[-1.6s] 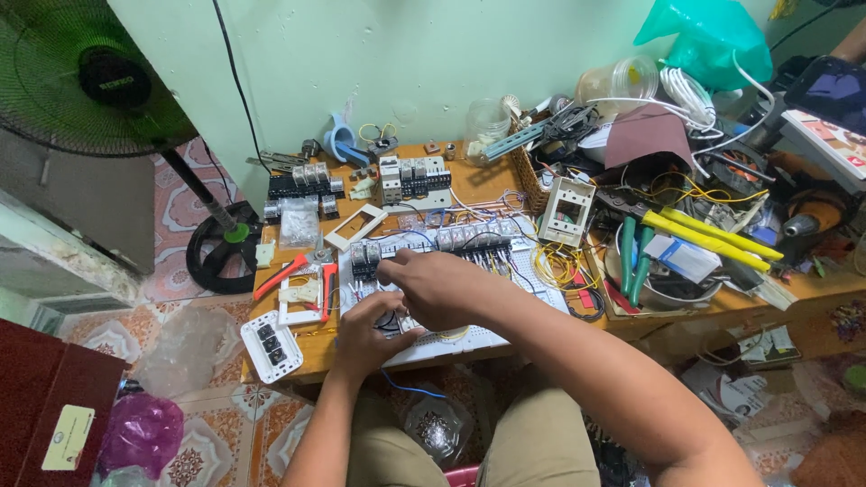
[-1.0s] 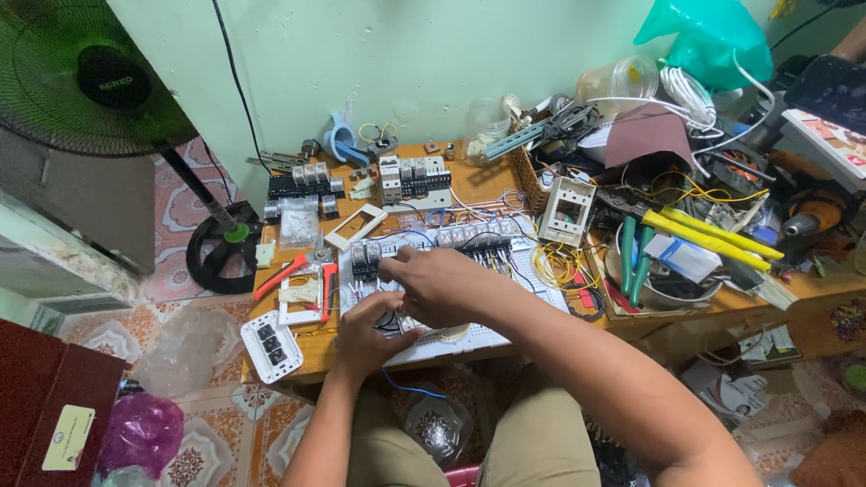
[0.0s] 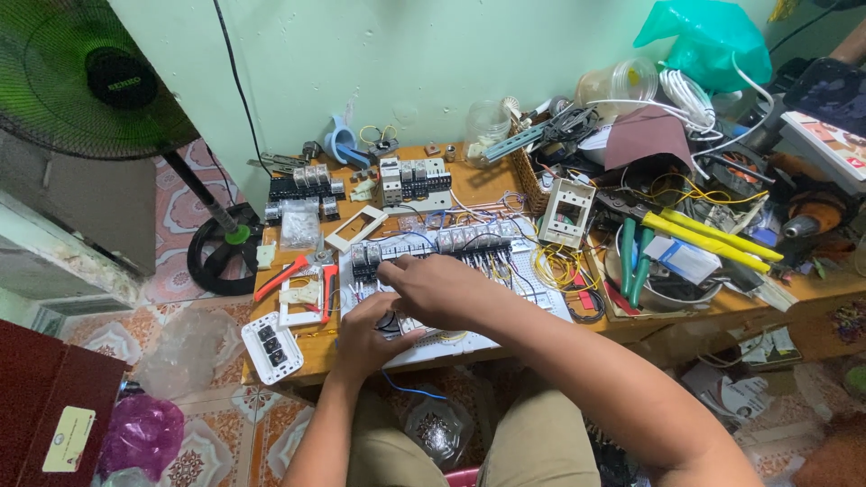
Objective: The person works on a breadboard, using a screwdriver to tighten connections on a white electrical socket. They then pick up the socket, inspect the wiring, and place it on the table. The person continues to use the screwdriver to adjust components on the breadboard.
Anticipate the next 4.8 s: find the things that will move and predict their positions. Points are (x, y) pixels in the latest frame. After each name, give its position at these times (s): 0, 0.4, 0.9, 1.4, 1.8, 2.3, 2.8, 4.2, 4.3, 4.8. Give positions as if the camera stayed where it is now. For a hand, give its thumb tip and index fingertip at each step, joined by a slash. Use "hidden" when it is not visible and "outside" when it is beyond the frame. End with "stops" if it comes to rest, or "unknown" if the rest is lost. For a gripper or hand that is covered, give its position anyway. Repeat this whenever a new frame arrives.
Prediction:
white electrical socket box with wires: (414, 326) (417, 325) (411, 324) (413, 325) (412, 324) (419, 323) (418, 324) (426, 323) (429, 316) (431, 313)
screwdriver with blue and orange handle: hidden hidden hidden hidden hidden hidden hidden (421, 292) (429, 281) (582, 286)
right hand: (396, 299)/(393, 279) (395, 296)/(397, 274) (399, 299)/(392, 280) (397, 300)/(390, 272) (404, 299)/(389, 274) (398, 296)/(398, 270) (395, 297)/(396, 276) (409, 302)/(414, 281) (415, 289)/(416, 272) (569, 284)/(582, 279)

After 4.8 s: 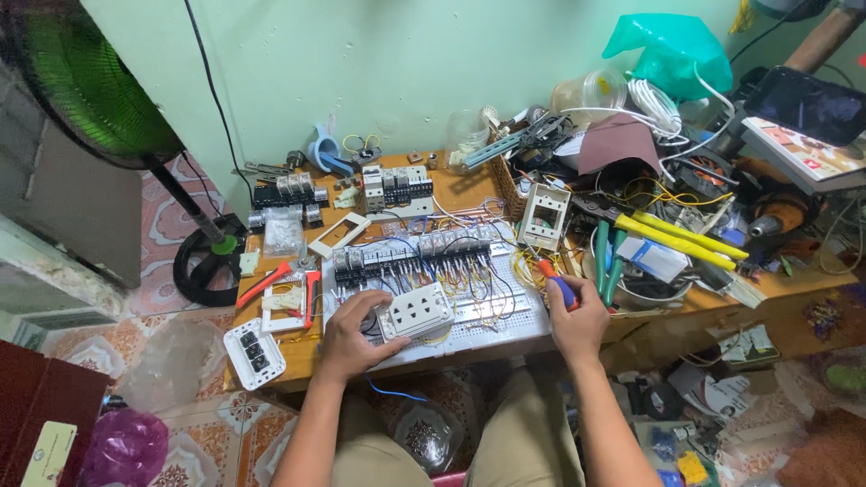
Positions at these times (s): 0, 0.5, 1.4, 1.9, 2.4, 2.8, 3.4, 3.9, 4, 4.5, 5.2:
cream socket cover frame: (340, 234) (340, 234) (340, 234) (340, 234) (340, 234) (340, 234) (346, 240) (402, 183) (449, 186) (455, 273) (409, 301)
left hand: (408, 338)/(391, 303) (409, 339)/(389, 301) (408, 336)/(387, 296) (409, 337)/(387, 295) (411, 333)/(387, 292) (406, 328)/(382, 292) (402, 324)/(374, 292) (402, 330)/(378, 288) (402, 327)/(379, 286) (403, 327)/(379, 285) (403, 331)/(374, 278)
right hand: (549, 283)/(562, 278) (539, 288)/(559, 278) (535, 290)/(552, 280) (537, 291)/(554, 280) (533, 288)/(546, 278) (409, 233)/(405, 217) (361, 243)/(359, 237) (413, 207)/(417, 201) (450, 217)/(454, 207) (458, 298)/(466, 293) (418, 320)/(420, 296)

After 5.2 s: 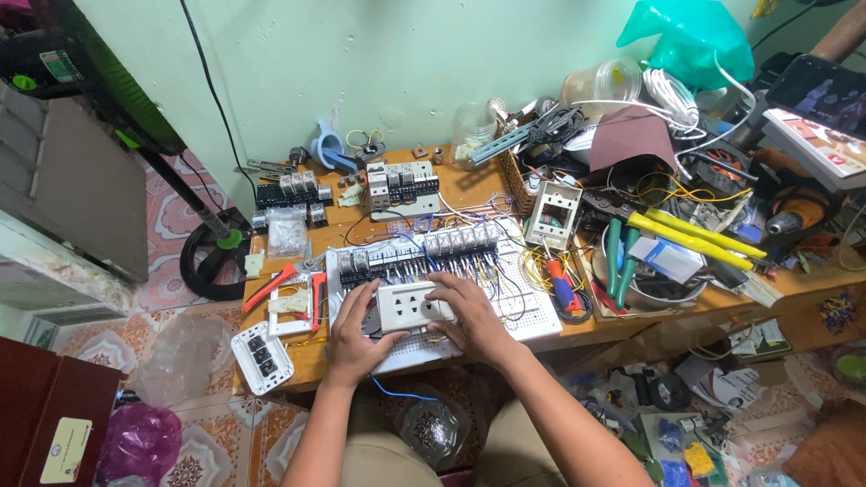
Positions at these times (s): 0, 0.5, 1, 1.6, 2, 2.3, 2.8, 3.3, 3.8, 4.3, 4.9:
white electrical socket box with wires: (413, 306) (413, 306) (408, 301) (420, 286) (422, 295) (424, 296) (418, 312) (419, 313) (423, 328) (420, 380) (447, 414)
cream socket cover frame: (415, 304) (414, 305) (408, 299) (420, 284) (422, 292) (424, 295) (418, 311) (420, 312) (426, 335) (420, 385) (447, 419)
left hand: (410, 332)/(379, 279) (408, 332)/(381, 287) (405, 327)/(372, 283) (399, 296)/(384, 273) (400, 303)/(387, 277) (402, 302)/(391, 280) (390, 299)/(399, 293) (412, 309)/(400, 288) (419, 351)/(397, 317) (394, 378)/(396, 343) (434, 442)/(437, 383)
right hand: (425, 322)/(426, 299) (424, 323)/(422, 277) (445, 298)/(441, 270) (447, 292)/(447, 267) (455, 289)/(444, 277) (457, 285)/(443, 280) (447, 296)/(435, 294) (452, 298)/(437, 294) (470, 293)/(451, 307) (462, 341)/(464, 340) (442, 359)/(441, 358)

